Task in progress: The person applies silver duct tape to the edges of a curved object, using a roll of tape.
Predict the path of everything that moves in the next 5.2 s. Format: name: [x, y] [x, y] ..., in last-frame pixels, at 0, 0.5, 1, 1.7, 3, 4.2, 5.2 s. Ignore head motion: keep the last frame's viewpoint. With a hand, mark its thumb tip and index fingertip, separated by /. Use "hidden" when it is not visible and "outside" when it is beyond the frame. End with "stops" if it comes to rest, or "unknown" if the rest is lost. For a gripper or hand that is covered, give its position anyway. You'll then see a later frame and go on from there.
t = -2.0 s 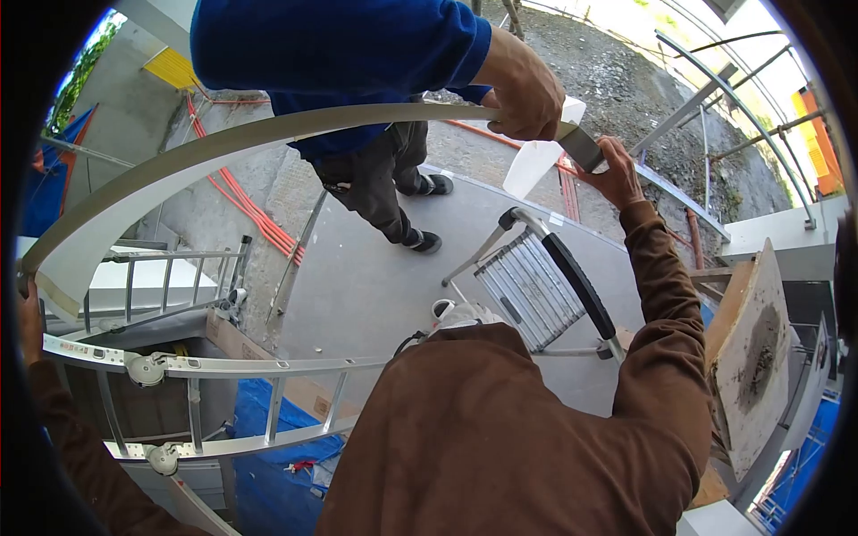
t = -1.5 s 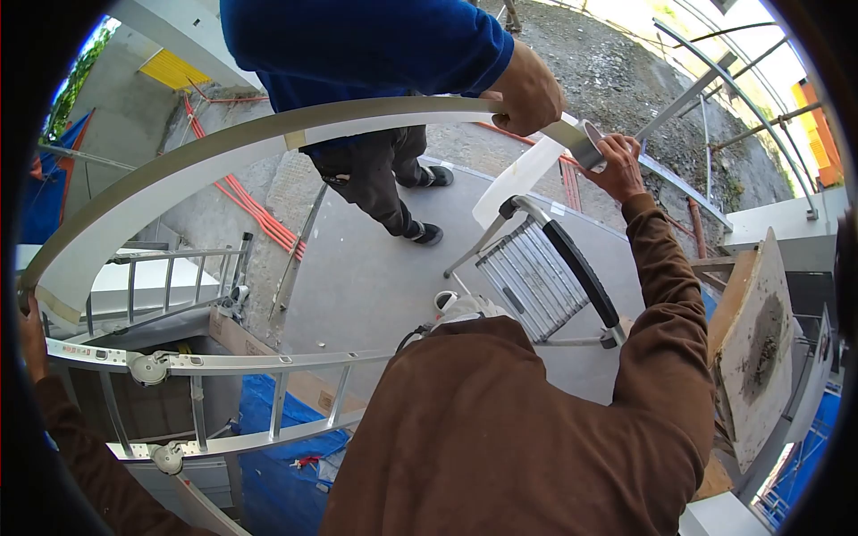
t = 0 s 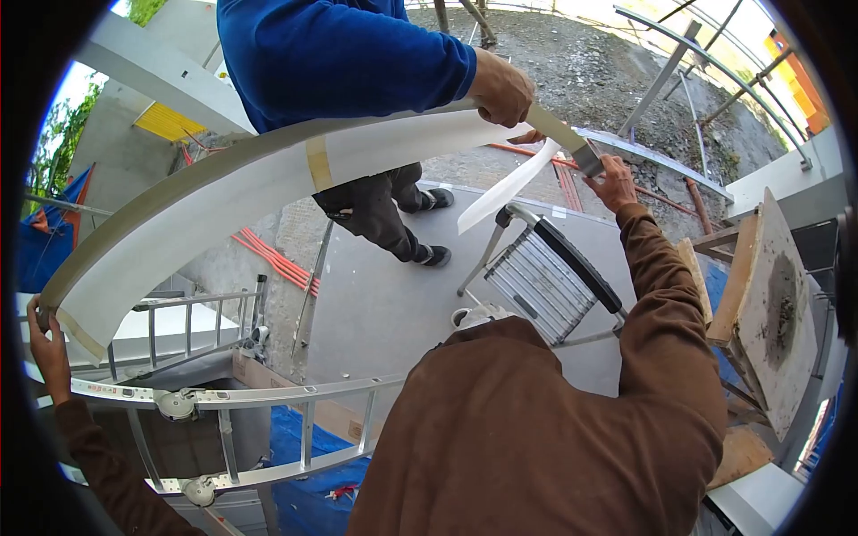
roll of silver duct tape: [589, 159] [590, 152] [590, 144] [586, 136] [581, 122] hidden [551, 82]
long white strip edged with tape: [261, 174] [263, 176] [263, 168] [263, 167] [253, 173] hidden [241, 181]
left hand: [47, 318]/[39, 298] [50, 317]/[41, 293] [51, 321]/[42, 297] [53, 321]/[44, 297] [52, 344]/[42, 320] unknown
right hand: [588, 179]/[598, 161] [590, 170]/[602, 155] [587, 163]/[599, 149] [579, 153]/[594, 139] [576, 141]/[589, 124] unknown

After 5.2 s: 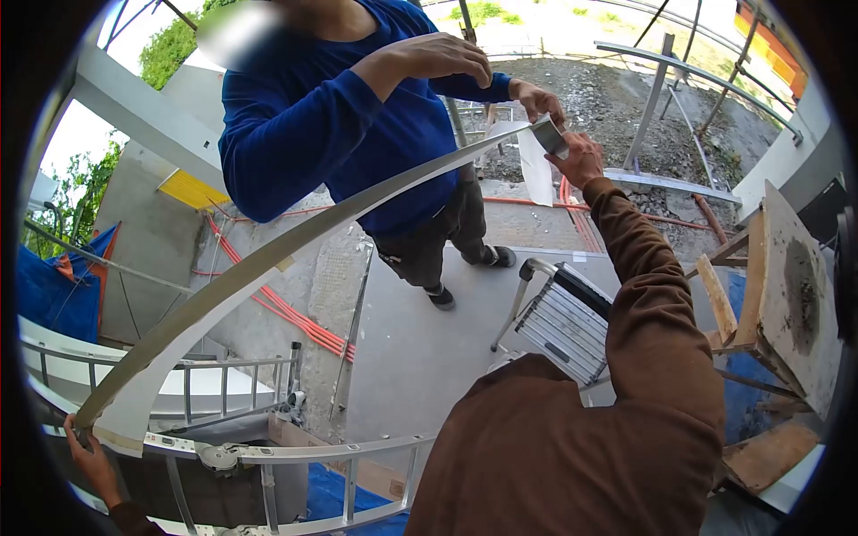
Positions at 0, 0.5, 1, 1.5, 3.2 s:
roll of silver duct tape: [550, 135] [505, 115] [460, 110] [477, 123] hidden
long white strip edged with tape: [279, 252] [262, 274] [219, 303] [227, 300] [160, 405]
right hand: [548, 157]/[561, 141] [514, 136]/[521, 114] [466, 129]/[476, 104] [466, 143]/[473, 122] [473, 147]/[478, 133]

